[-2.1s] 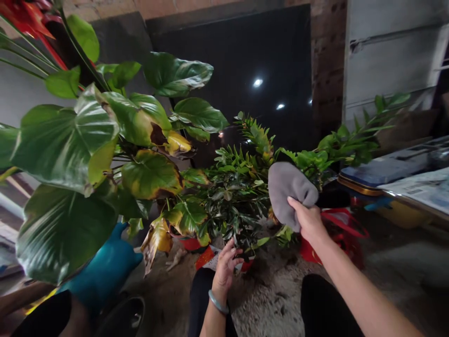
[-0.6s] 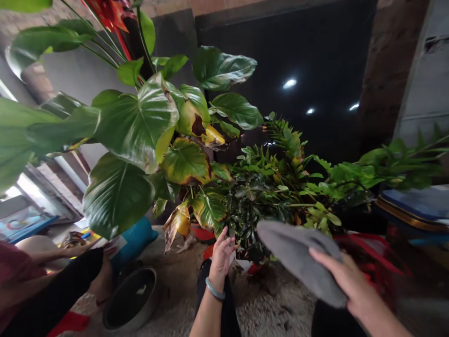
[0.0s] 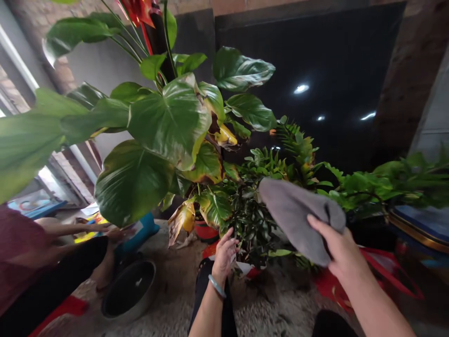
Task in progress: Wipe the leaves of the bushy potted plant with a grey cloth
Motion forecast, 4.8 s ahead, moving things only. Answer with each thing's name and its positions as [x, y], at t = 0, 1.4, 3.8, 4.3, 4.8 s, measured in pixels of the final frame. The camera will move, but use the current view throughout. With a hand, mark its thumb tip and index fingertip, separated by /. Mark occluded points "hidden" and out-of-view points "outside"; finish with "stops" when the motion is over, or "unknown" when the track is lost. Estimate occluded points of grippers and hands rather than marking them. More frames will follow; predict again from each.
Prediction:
grey cloth: [300, 217] [249, 250] hidden [368, 330] [338, 259]
left hand: [235, 238]/[233, 229] [238, 247]/[239, 241] [256, 250]/[253, 240] [274, 277]/[279, 275] [264, 253]/[270, 243]
right hand: [304, 216]/[306, 210] [252, 235]/[253, 232] unknown

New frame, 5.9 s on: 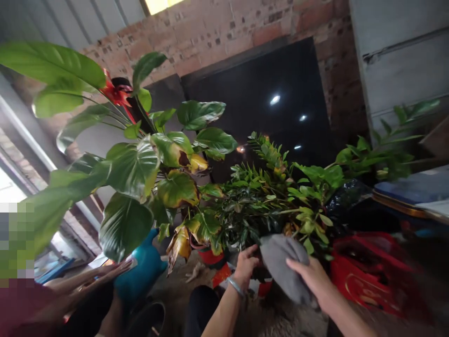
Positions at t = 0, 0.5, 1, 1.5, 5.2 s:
grey cloth: [286, 266] [266, 222] [280, 215] [305, 225] [233, 221]
left hand: [260, 263]/[262, 247] [262, 264]/[260, 251] [214, 250]/[212, 243] [213, 251]/[213, 243] [229, 255]/[228, 246]
right hand: [288, 250]/[288, 251] [270, 224]/[272, 226] [275, 221]/[279, 222] [295, 224]/[302, 216] [237, 230]/[238, 232]

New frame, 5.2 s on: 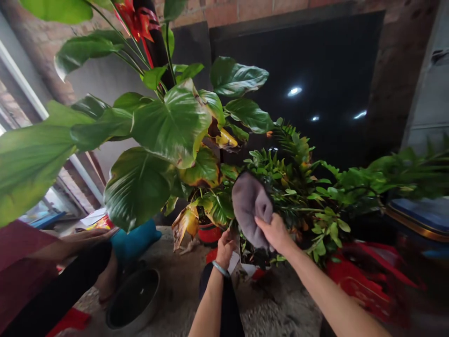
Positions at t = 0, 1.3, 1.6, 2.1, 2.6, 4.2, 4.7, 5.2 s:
grey cloth: [252, 208] [281, 271] [323, 193] [325, 194] [327, 195] [276, 233] [264, 234] [268, 250]
left hand: [236, 240]/[235, 231] [255, 240]/[251, 243] [255, 237]/[251, 237] [264, 243]/[262, 242] [261, 244]/[258, 242] [232, 239]/[227, 226] [244, 239]/[241, 235] [241, 237]/[239, 232]
right hand: [257, 218]/[256, 221] [288, 251]/[289, 245] [317, 205]/[318, 208] unknown

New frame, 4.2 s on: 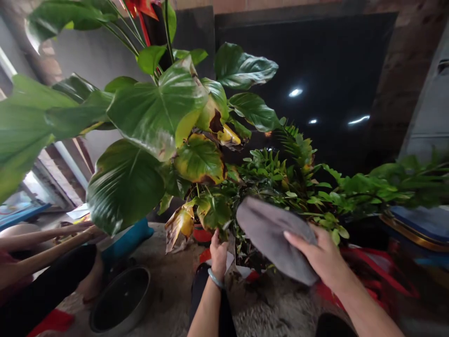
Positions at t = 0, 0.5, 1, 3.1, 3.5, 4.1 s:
grey cloth: [277, 239] [265, 240] [269, 256] [313, 278] [300, 262] [320, 253]
left hand: [228, 240]/[223, 226] [241, 241]/[238, 237] [238, 239]/[236, 233] [261, 246]/[255, 244] [261, 242]/[254, 236] [269, 249]/[258, 243]
right hand: [282, 231]/[279, 226] [273, 229]/[267, 224] [273, 240]/[268, 229] [315, 252]/[310, 250] [301, 246]/[299, 250] [324, 247]/[318, 248]

